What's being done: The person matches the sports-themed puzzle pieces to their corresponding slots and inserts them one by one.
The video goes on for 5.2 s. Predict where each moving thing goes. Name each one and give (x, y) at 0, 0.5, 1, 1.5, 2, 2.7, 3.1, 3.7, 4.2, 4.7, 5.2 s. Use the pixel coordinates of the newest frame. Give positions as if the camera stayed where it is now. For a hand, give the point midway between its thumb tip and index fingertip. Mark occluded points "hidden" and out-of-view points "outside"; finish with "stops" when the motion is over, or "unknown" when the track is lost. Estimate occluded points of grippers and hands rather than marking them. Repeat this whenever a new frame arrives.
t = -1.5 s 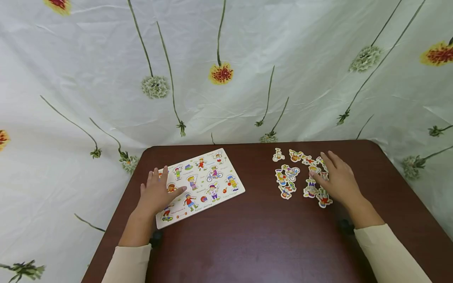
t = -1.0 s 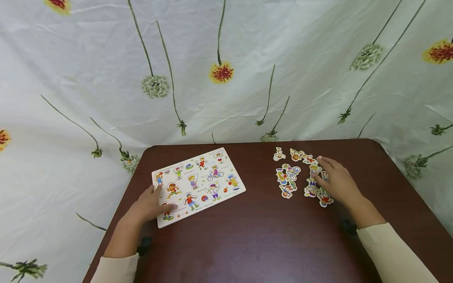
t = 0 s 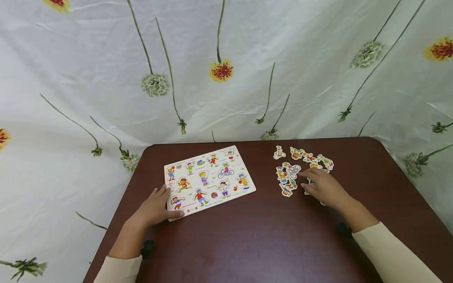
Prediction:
wooden sports puzzle board: (207, 180) (226, 176) (236, 175) (244, 175) stops
skateboarder puzzle piece: (288, 187) (288, 188) (289, 190) (295, 189) (278, 187) (234, 188) (214, 189) (211, 190) stops
left hand: (168, 201) (184, 192) (194, 187) (202, 186) unknown
right hand: (291, 179) (279, 189) (280, 190) (286, 190) (267, 187) (225, 184) (207, 185) (202, 189) (203, 190) (208, 181) (243, 167)

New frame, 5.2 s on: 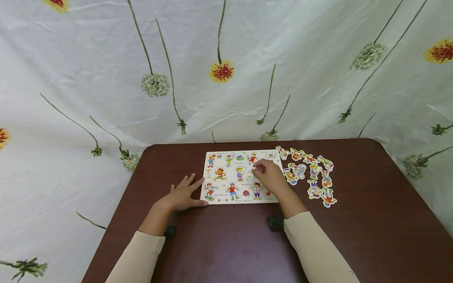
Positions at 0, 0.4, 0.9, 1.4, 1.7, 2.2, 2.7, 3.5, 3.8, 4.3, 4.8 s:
yellow-shirted table tennis player puzzle piece: (291, 177) (291, 177) (291, 177) (291, 177) (291, 178) (286, 177) (279, 184) stops
right hand: (243, 168) (277, 164) (283, 172) (279, 177) (281, 176) (279, 177) (271, 180) (269, 186) (268, 186) (275, 181) (304, 173)

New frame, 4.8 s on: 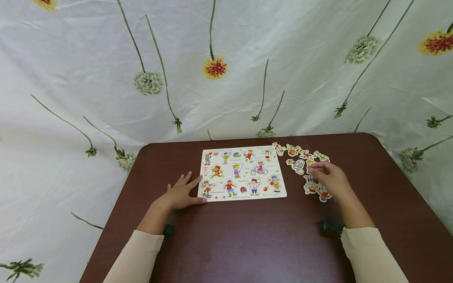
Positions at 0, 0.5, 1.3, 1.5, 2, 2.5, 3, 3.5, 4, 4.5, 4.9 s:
child in purple shorts puzzle piece: (310, 186) (310, 185) (310, 186) (307, 185) (290, 178) (269, 180) (255, 185) stops
right hand: (300, 169) (301, 181) (300, 184) (299, 183) (281, 180) (257, 182) (243, 183) (244, 186) (244, 187) (254, 176) (279, 170)

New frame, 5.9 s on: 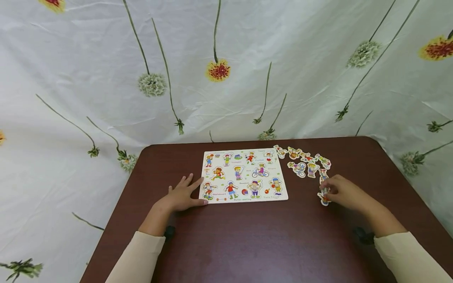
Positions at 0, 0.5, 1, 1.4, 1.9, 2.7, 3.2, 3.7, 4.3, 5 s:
red-shirted roller skater puzzle piece: (325, 196) (324, 197) (319, 194) (299, 187) (271, 182) (232, 187) stops
right hand: (312, 193) (315, 196) (309, 193) (289, 188) (260, 184) (224, 188) (222, 190) (222, 191) (226, 182) (266, 161)

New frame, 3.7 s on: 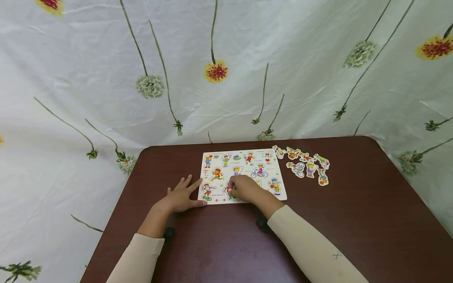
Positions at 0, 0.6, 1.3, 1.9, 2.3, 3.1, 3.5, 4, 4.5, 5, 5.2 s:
cyclist puzzle piece: (296, 168) (296, 168) (296, 168) (296, 168) (295, 168) (295, 168) (290, 167) (271, 168) (260, 171) stops
right hand: (221, 192) (224, 182) (265, 162) (284, 163) (285, 166) (287, 167) (281, 166) (263, 166) (251, 169) stops

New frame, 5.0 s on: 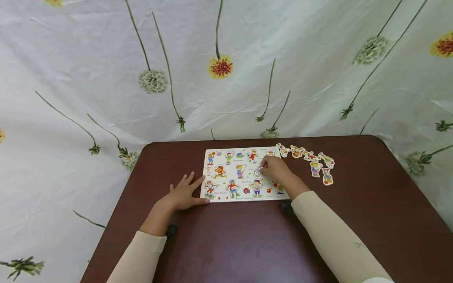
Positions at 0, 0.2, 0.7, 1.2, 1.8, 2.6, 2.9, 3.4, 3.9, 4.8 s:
basketball player puzzle piece: (328, 176) (328, 176) (328, 176) (328, 176) (328, 176) (328, 177) (328, 177) (328, 177) (327, 175) (286, 166)
right hand: (252, 169) (252, 169) (252, 170) (259, 163) (287, 160) (314, 173) (315, 177) (316, 177) (317, 175) (276, 169)

